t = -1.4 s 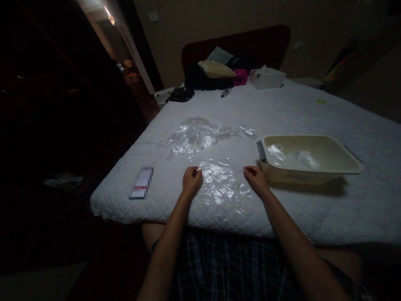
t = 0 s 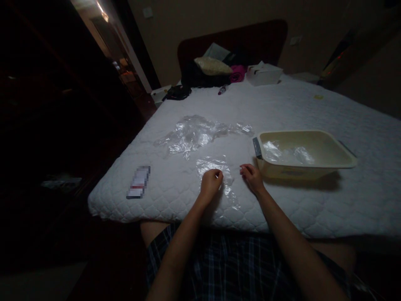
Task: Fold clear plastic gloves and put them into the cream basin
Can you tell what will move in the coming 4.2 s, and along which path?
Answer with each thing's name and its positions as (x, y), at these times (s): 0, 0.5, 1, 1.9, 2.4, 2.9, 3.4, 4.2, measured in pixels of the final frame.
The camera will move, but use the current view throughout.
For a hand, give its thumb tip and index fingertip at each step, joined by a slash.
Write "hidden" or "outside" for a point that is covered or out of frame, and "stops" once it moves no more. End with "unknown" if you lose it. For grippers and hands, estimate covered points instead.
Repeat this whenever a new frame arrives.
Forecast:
clear plastic glove: (224, 184) (223, 184) (223, 184) (216, 181) (216, 180) (216, 181) (217, 184) (217, 185)
left hand: (221, 173)/(223, 174) (217, 174)/(219, 172) (218, 176)/(219, 178) (195, 168)/(195, 170) (198, 166)/(197, 168) (198, 166)/(197, 165) stops
right hand: (242, 167)/(241, 168) (232, 180)/(233, 179) (232, 182)/(231, 182) (230, 164)/(230, 167) (226, 162)/(227, 163) stops

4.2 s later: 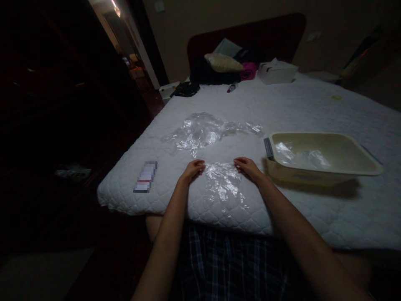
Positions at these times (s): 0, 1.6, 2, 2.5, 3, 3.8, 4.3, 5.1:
left hand: (206, 166)/(205, 163) (205, 171)/(204, 174) (207, 170)/(207, 173) (208, 170)/(206, 170) (208, 171)/(206, 169) (207, 173)/(206, 169) (207, 174)/(206, 171) (209, 176)/(209, 174)
right hand: (234, 162)/(234, 161) (239, 170)/(241, 174) (238, 171)/(238, 173) (238, 170)/(238, 169) (239, 170)/(239, 168) (241, 172)/(239, 171) (242, 172)/(239, 172) (239, 174)/(237, 172)

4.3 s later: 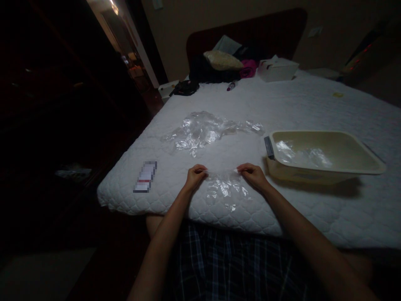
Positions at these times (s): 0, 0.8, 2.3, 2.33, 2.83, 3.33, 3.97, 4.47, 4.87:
left hand: (207, 173)/(206, 170) (208, 175)/(209, 173) (207, 176)/(207, 176) (207, 177)/(207, 176) (206, 176)/(208, 178) (199, 173)/(200, 177) (208, 181)/(206, 181) stops
right hand: (242, 172)/(239, 171) (239, 173)/(237, 172) (244, 175)/(243, 173) (243, 176)/(243, 173) (242, 178)/(240, 177) (246, 173)/(245, 173) (240, 178)/(240, 180) stops

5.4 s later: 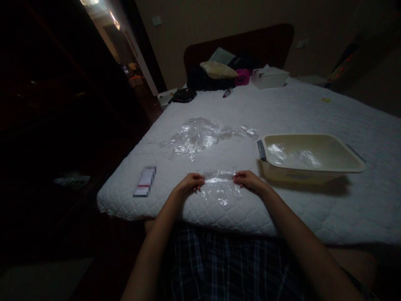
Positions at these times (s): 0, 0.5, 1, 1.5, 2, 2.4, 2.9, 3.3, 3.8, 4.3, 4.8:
left hand: (206, 183)/(205, 180) (206, 185)/(204, 183) (204, 186)/(204, 182) (204, 185)/(204, 183) (204, 191)/(208, 190) (206, 192)/(209, 188) (206, 196)/(211, 190) (205, 194)/(209, 189) (208, 203)/(211, 197) (203, 195)/(205, 196) (205, 186)/(209, 181)
right hand: (234, 181)/(234, 180) (235, 182)/(236, 183) (238, 185)/(235, 185) (239, 191)/(233, 189) (240, 191)/(234, 190) (223, 189)/(223, 189) (227, 197)/(230, 194) (224, 204)/(221, 201) (227, 184)/(224, 184) (224, 183)/(221, 183) (225, 183)/(222, 181)

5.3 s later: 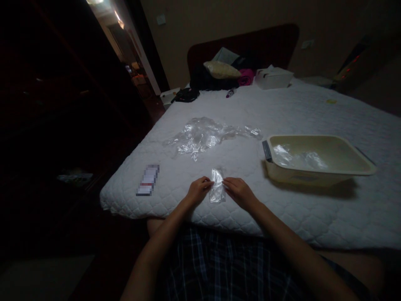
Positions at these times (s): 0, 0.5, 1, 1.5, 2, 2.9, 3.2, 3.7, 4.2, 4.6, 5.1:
clear plastic glove: (217, 186) (219, 184) (218, 179) (215, 175) (211, 175) (213, 176) (214, 177) (213, 176) (214, 176) (214, 177) (218, 177)
left hand: (211, 186)/(215, 183) (211, 185)/(213, 183) (212, 182)/(213, 186) (212, 179)/(212, 183) (211, 180)/(211, 184) (207, 184)/(213, 176) (209, 184)/(215, 178) (208, 184)/(214, 178) (208, 184)/(214, 177) (209, 182)/(212, 174) (215, 180)/(216, 177)
right hand: (227, 189)/(222, 183) (227, 187)/(223, 184) (227, 183)/(225, 179) (224, 182)/(222, 178) (219, 182)/(213, 176) (218, 183)/(214, 177) (220, 183)/(217, 174) (219, 187)/(212, 178) (219, 186)/(212, 177) (219, 184)/(216, 177) (223, 182)/(220, 173)

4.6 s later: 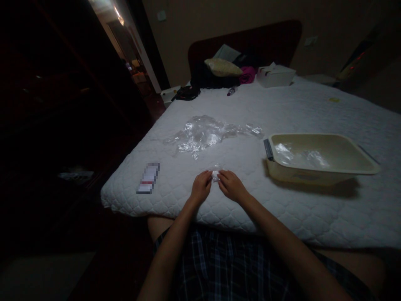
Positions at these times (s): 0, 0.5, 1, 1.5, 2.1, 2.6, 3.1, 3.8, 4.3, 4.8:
clear plastic glove: (215, 176) (219, 175) (223, 179) stops
left hand: (210, 181)/(213, 173) (215, 178)/(217, 175) (219, 177)/(218, 177) (221, 179)/(220, 180) (220, 177)/(219, 178) (220, 178)/(219, 180) (218, 175)/(219, 177) (220, 179)/(219, 176) stops
right hand: (220, 183)/(216, 176) (223, 180)/(220, 172) (235, 171)/(231, 168) (231, 173)/(227, 174) (229, 173)/(226, 177) (229, 174)/(228, 179) (230, 174)/(228, 179) (228, 175)/(227, 180) stops

